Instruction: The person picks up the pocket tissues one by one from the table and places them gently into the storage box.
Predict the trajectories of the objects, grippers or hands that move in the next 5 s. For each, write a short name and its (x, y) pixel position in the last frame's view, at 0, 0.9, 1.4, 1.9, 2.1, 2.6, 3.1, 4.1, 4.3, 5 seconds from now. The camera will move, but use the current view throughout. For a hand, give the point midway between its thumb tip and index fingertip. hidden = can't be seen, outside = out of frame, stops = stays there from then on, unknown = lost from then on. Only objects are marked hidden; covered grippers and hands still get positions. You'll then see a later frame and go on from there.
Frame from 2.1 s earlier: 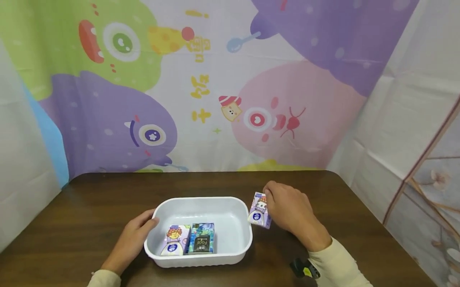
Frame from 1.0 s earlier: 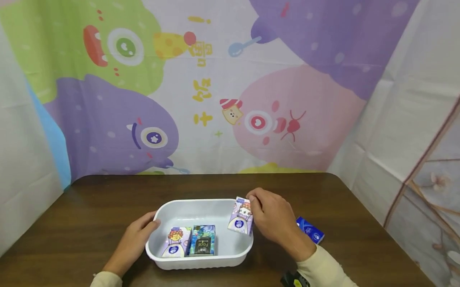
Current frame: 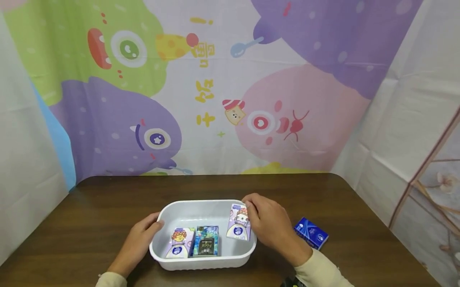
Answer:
purple and white cartoon tissue pack: (239, 222) (234, 235) (234, 238) (234, 238) (234, 239) (232, 240) stops
right hand: (242, 200) (235, 210) (233, 214) (234, 214) (233, 215) (232, 217) (231, 218) (231, 224) stops

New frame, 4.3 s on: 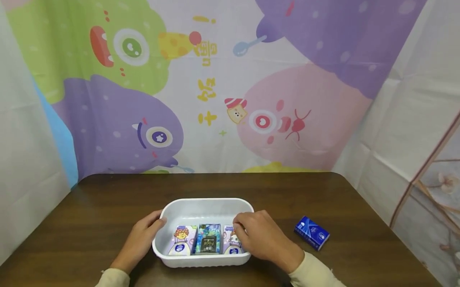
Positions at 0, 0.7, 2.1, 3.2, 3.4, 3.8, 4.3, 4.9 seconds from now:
right hand: (233, 222) (233, 221) (265, 201) (270, 205) (271, 205) (274, 205) (276, 207) (282, 205)

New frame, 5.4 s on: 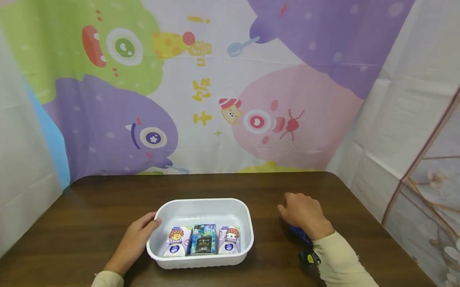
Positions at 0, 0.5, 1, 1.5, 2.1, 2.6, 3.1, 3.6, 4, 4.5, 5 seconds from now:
dark blue tissue pack: (300, 234) (300, 234) (300, 234) (300, 234) (300, 234) (300, 239) (299, 239) (291, 238) (287, 237) (283, 234) (278, 231)
right hand: (279, 203) (282, 203) (285, 210) (288, 213) (281, 211) (276, 221) (276, 220) (270, 217) (268, 215) (266, 213) (264, 210)

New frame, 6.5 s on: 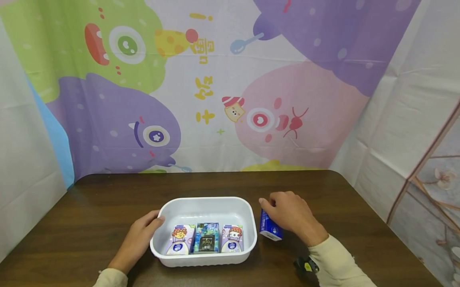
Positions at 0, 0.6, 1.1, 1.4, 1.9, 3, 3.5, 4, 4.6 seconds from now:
dark blue tissue pack: (270, 225) (268, 223) (262, 222) (255, 221) (247, 224) (236, 234) (235, 237) stops
right hand: (262, 204) (261, 201) (255, 199) (249, 199) (240, 202) (229, 212) (227, 214) (228, 216) unknown

